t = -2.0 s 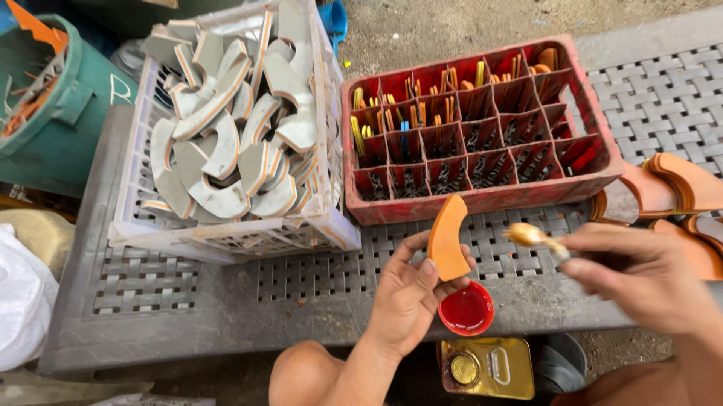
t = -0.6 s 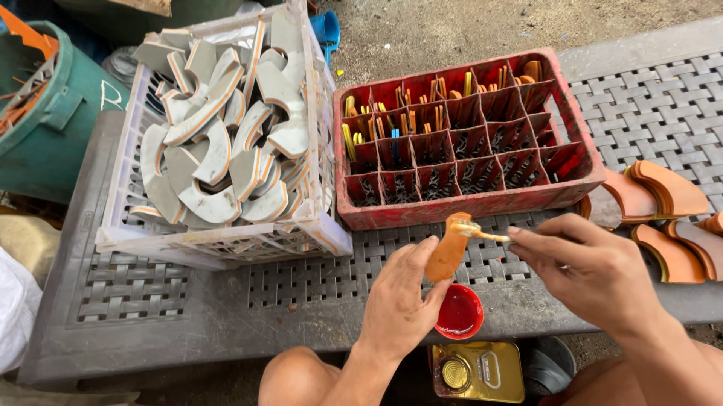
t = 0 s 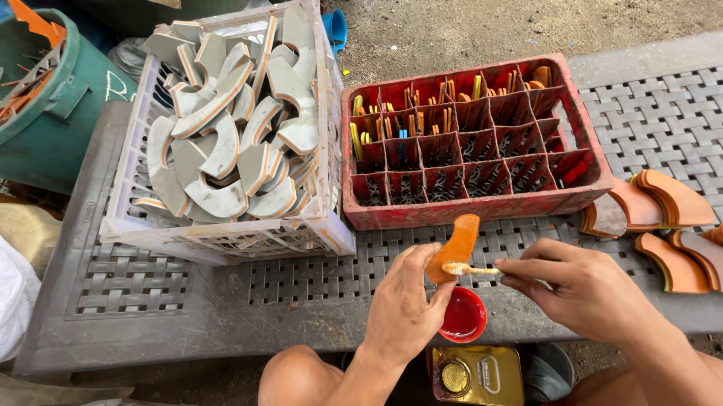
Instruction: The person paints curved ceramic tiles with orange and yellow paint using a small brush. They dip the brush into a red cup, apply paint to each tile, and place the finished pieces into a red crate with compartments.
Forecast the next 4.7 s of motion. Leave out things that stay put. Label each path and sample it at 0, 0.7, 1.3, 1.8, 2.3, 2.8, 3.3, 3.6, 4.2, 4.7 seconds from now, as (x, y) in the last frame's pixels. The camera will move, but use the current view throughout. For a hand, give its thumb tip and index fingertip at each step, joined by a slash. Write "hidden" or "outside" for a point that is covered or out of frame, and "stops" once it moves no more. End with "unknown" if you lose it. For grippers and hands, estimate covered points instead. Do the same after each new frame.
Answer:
toothbrush with blue and white handle: (495, 271) (526, 236) (496, 302) (519, 280) (504, 243) (505, 267) (509, 279) (538, 232) (501, 242) (494, 263)
curved orange tile: (455, 249) (465, 256) (461, 292) (446, 259) (459, 287) (459, 292) (465, 294) (449, 262) (444, 253) (453, 262)
left hand: (454, 284)/(431, 247) (458, 291)/(444, 251) (441, 314)/(455, 251) (454, 283)/(468, 253) (448, 307)/(483, 299) (450, 314)/(484, 298) (455, 314)/(487, 300) (458, 289)/(438, 261) (445, 280)/(427, 258) (445, 288)/(433, 257)
right hand: (519, 276)/(506, 257) (533, 252)/(526, 229) (498, 313)/(491, 275) (472, 297)/(504, 262) (518, 259)/(513, 246) (524, 275)/(519, 261) (527, 271)/(521, 259) (541, 241)/(545, 223) (507, 258)/(516, 247) (503, 265)/(510, 250)

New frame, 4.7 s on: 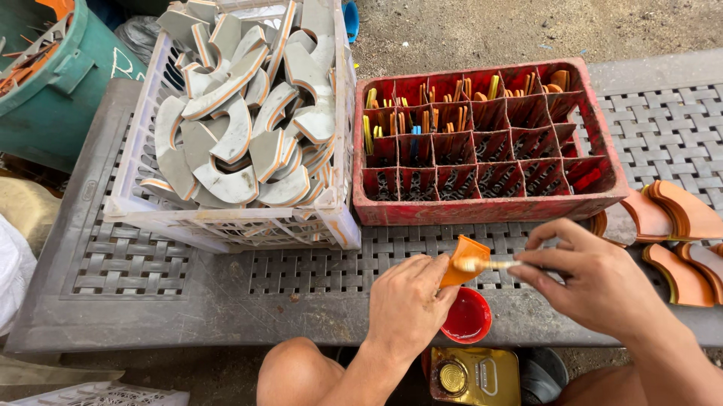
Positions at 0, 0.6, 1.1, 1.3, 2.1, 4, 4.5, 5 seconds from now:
toothbrush with blue and white handle: (506, 265) (509, 251) (563, 230) (518, 259) (581, 232) (473, 106) (475, 94) (533, 52)
curved orange tile: (464, 262) (459, 264) (447, 241) (436, 246) (449, 247) hidden hidden hidden
left hand: (455, 287)/(444, 256) (458, 292)/(446, 263) (463, 268)/(455, 247) (441, 265)/(454, 239) (448, 293)/(478, 241) unknown
right hand: (515, 267)/(523, 252) (518, 261)/(523, 247) (498, 261)/(508, 240) (456, 283)/(467, 267) (488, 247)/(491, 225) (477, 119)/(486, 109) (477, 115)/(486, 107) (513, 99)/(528, 69)

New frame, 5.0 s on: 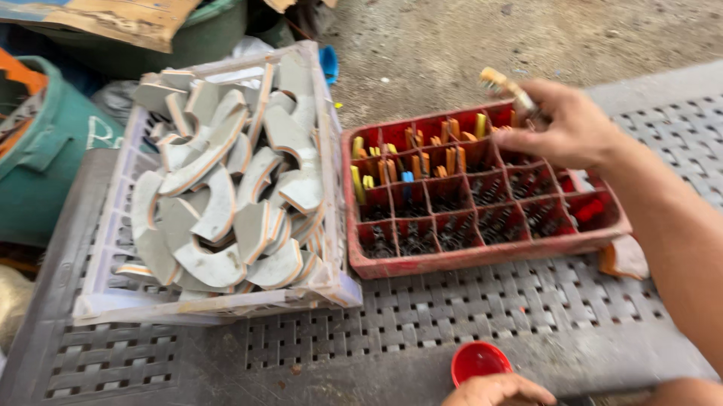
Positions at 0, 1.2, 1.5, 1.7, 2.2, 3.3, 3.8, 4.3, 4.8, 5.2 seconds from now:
toothbrush with blue and white handle: (517, 95) (618, 232) (620, 230) (627, 233) (624, 297) (552, 262) (557, 272) (500, 363) (520, 398) outside
curved orange tile: (630, 261) (630, 261) (630, 261) (631, 253) (579, 333) (495, 317) (512, 332) (440, 294) stops
left hand: outside/(540, 393) outside outside outside (543, 358)/(536, 335) (490, 339)/(470, 312) (499, 364)/(483, 331) (447, 318)/(422, 296) (450, 320)/(428, 297) (447, 317)/(424, 291)
right hand: (503, 143)/(514, 110) (597, 259)/(650, 247) (600, 260)/(650, 248) (608, 265)/(660, 253) (595, 332)/(585, 328) (496, 292)/(487, 257) (520, 303)/(506, 262) (533, 387)/(511, 355) outside/(527, 389) outside

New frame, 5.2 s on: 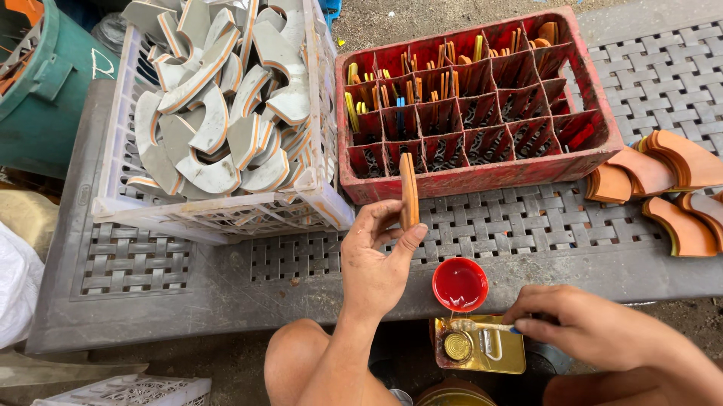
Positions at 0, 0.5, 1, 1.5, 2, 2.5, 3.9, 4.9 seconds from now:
toothbrush with blue and white handle: (493, 327) (547, 209) (520, 209) (514, 211) (560, 166) (480, 249) (499, 269) (497, 250)
curved orange tile: (409, 193) (436, 216) (450, 224) (449, 226) (451, 233) (445, 223) (464, 255) (459, 246)
left hand: (423, 227)/(404, 206) (422, 238)/(430, 212) (428, 252)/(442, 224) (429, 255)/(442, 225) (449, 268)/(448, 231) (451, 258)/(423, 219) (440, 281)/(448, 231) (440, 261)/(474, 254)
right hand: (525, 328)/(514, 326) (568, 240)/(557, 211) (515, 226)/(508, 201) (521, 224)/(516, 203) (561, 183)/(564, 157) (498, 257)/(489, 240) (510, 267)/(483, 219) (515, 255)/(507, 243)

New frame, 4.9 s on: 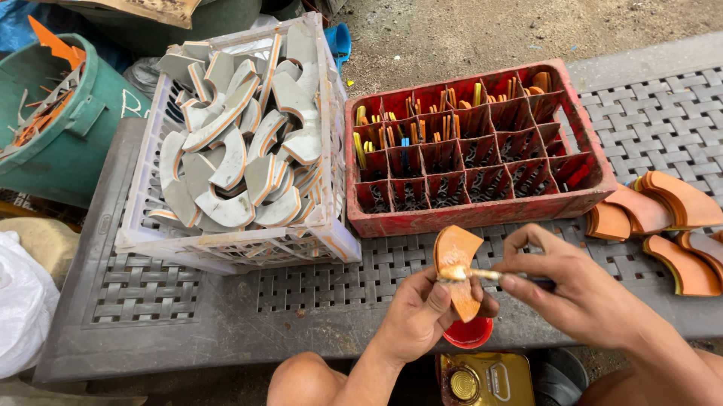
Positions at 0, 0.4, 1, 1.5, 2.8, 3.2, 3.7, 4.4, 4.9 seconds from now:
toothbrush with blue and white handle: (493, 275) (507, 240) (525, 230) (507, 244) (504, 256) (506, 237) (511, 238) (508, 260) (516, 215)
curved orange tile: (455, 271) (460, 279) (449, 269) (447, 276) (461, 262) (460, 260) (447, 255) (441, 253) (461, 261)
left hand: (438, 285)/(470, 279) (441, 296)/(476, 289) (432, 293)/(467, 282) (436, 292)/(469, 281) (445, 288)/(437, 259) (445, 288)/(435, 259) (445, 285)/(428, 257) (444, 281)/(424, 255) (454, 290)/(437, 261)
right hand: (509, 280)/(502, 269) (521, 252)/(517, 236) (532, 253)/(529, 234) (516, 257)/(513, 238) (512, 262)/(515, 245) (518, 249)/(519, 229) (519, 253)/(524, 238) (510, 269)/(513, 249) (520, 234)/(530, 212)

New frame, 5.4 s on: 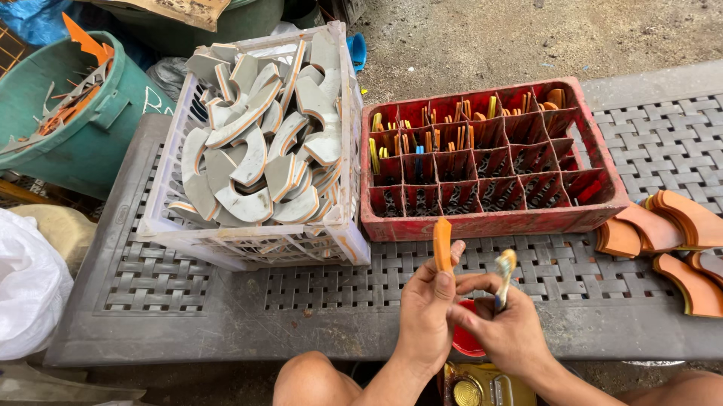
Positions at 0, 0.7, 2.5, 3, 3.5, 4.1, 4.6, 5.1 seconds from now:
toothbrush with blue and white handle: (504, 284) (545, 266) (479, 132) (476, 133) (536, 103) (650, 241) (657, 237) (641, 237)
curved orange tile: (443, 247) (433, 261) hidden hidden hidden hidden hidden hidden
right hand: (453, 311)/(461, 294) (472, 282)/(470, 263) (482, 152)/(481, 143) (491, 151)/(486, 142) (522, 139)/(522, 120) (627, 260)/(650, 245) (653, 264)/(676, 246) (654, 266)/(667, 247)

